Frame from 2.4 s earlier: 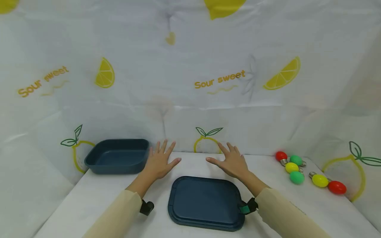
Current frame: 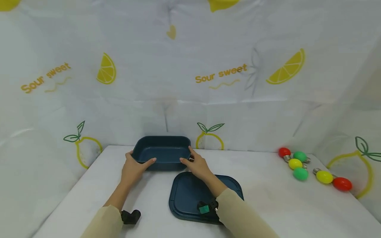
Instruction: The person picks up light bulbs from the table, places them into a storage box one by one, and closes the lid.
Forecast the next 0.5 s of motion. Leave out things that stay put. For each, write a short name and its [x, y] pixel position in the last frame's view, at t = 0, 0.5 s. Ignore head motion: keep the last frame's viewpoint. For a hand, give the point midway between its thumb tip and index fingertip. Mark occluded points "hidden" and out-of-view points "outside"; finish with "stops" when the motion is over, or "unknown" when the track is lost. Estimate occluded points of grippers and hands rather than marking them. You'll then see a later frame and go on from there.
dark blue storage box: [162, 153] [187, 152]
left hand: [146, 155] [173, 154]
right hand: [189, 152] [215, 153]

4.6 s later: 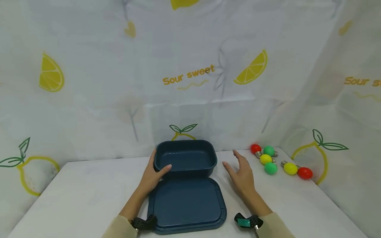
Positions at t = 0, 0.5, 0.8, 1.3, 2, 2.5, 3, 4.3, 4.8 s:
green light bulb: [271, 168] [271, 168] [273, 166] [268, 166] [265, 167] [264, 166] [264, 164] [262, 163] [258, 158]
right hand: [234, 157] [268, 154] [275, 157] [270, 163] [268, 162] [269, 160] [269, 158] [267, 156] [265, 152]

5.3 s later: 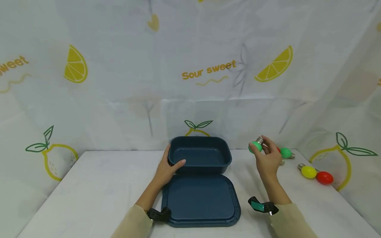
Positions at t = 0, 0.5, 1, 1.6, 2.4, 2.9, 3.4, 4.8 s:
green light bulb: [256, 146] [239, 137] [234, 142] [230, 146] [228, 147] [228, 147] [215, 156] [214, 154]
right hand: [262, 141] [242, 131] [237, 136] [231, 141] [227, 144] [227, 142] [230, 145] [214, 157]

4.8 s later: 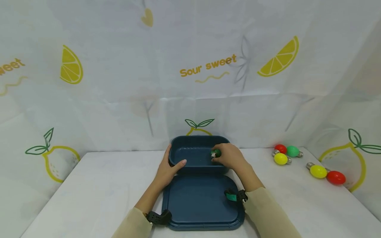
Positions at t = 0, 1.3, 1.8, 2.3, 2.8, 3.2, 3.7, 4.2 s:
yellow light bulb: [282, 159] [282, 159] [282, 159] [282, 159] [282, 159] [282, 159] [279, 160] [269, 160]
right hand: [216, 157] [219, 148] [220, 147] [251, 144] [277, 153] [288, 154] [285, 159] [274, 159]

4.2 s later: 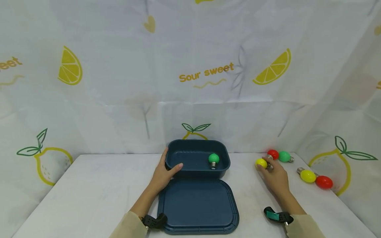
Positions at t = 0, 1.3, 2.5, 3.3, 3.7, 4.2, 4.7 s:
yellow light bulb: [263, 164] [257, 165] stops
right hand: [267, 163] [261, 164] stops

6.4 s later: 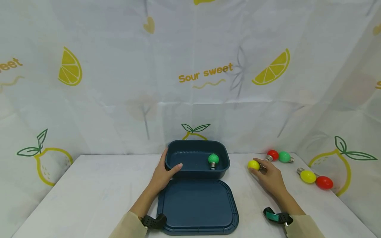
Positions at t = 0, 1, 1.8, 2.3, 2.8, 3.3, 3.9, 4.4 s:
yellow light bulb: [255, 166] [256, 165] [256, 164] [247, 156] [236, 143] [229, 140] [228, 145] [228, 147]
right hand: [257, 165] [259, 165] [259, 163] [251, 154] [239, 141] [232, 138] [231, 142] [231, 144]

